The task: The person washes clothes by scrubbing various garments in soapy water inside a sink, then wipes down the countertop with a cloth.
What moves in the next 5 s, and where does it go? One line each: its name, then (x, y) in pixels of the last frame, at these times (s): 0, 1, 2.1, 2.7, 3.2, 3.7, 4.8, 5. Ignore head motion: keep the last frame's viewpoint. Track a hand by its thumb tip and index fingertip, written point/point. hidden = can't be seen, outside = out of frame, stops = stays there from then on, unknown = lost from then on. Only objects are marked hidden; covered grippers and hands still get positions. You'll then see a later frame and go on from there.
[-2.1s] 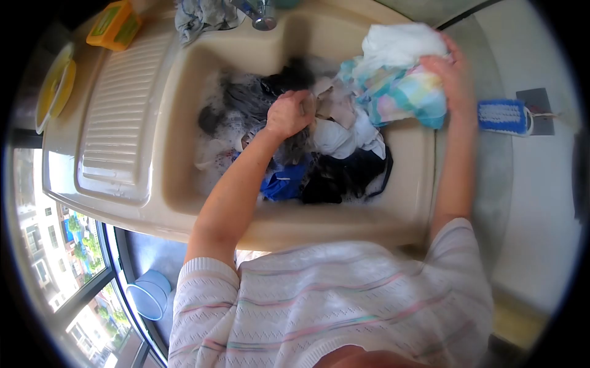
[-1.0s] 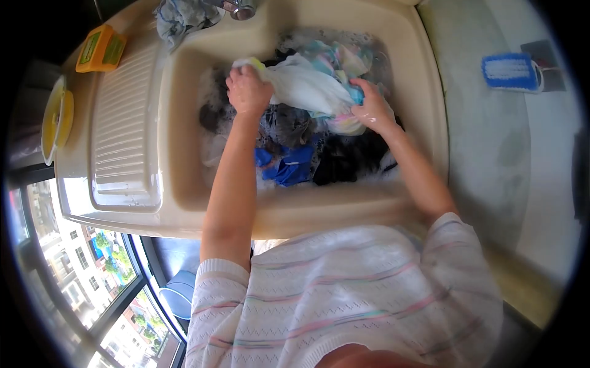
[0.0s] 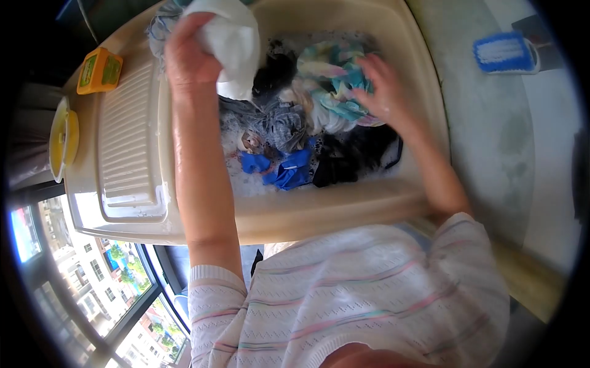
white garment: (230, 44) (295, 78) (283, 78) (287, 69) (262, 91) (281, 83) (272, 85) (266, 88)
teal pastel patterned garment: (334, 78) (352, 60) stops
left hand: (194, 20)/(205, 4) (281, 85)/(280, 84) (265, 70)/(268, 74) (264, 77)/(270, 76) (252, 84)/(265, 76) (266, 73)/(278, 74) (261, 70)/(276, 69) (258, 77)/(268, 73)
right hand: (361, 93)/(360, 68) (307, 65)/(307, 65) (293, 73)/(293, 67) (306, 46)/(307, 37) (247, 112)/(249, 105) (300, 77)/(299, 57) (276, 80)/(278, 73) (267, 83)/(271, 78)

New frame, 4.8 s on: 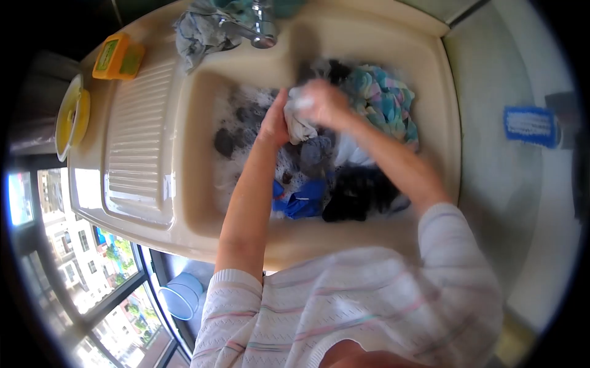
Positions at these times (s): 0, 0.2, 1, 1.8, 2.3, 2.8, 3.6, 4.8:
white garment: (299, 114) (292, 116) (327, 94) (275, 138) stops
grey striped cloth: (205, 33) (205, 33) (205, 33) (205, 33) (196, 32) (115, 141) (188, 25) (168, 78)
left hand: (289, 96)/(305, 97) (285, 100)/(295, 98) (308, 118)/(312, 102) (248, 144)/(252, 129) (160, 134)/(157, 122) (163, 116)/(152, 104) (163, 127)/(155, 109) (164, 128)/(158, 112)
right hand: (304, 110)/(307, 102) (294, 112)/(298, 106) (315, 113)/(308, 95) (260, 117)/(254, 108) (184, 47)/(178, 30) (118, 172)/(114, 165) (171, 4)/outside (157, 61)/(160, 58)

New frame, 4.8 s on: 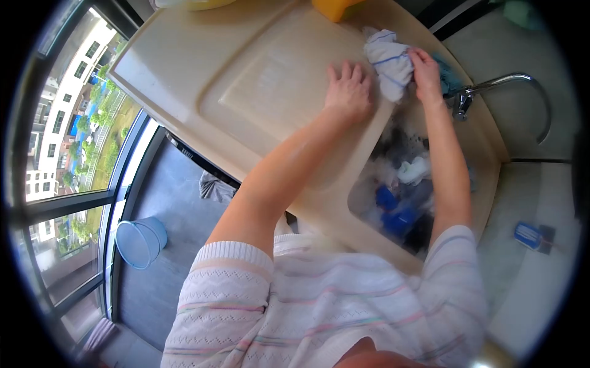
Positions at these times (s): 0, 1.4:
grey striped cloth: (389, 63) (403, 58)
right hand: (409, 51)/(405, 48) (396, 63)/(405, 49)

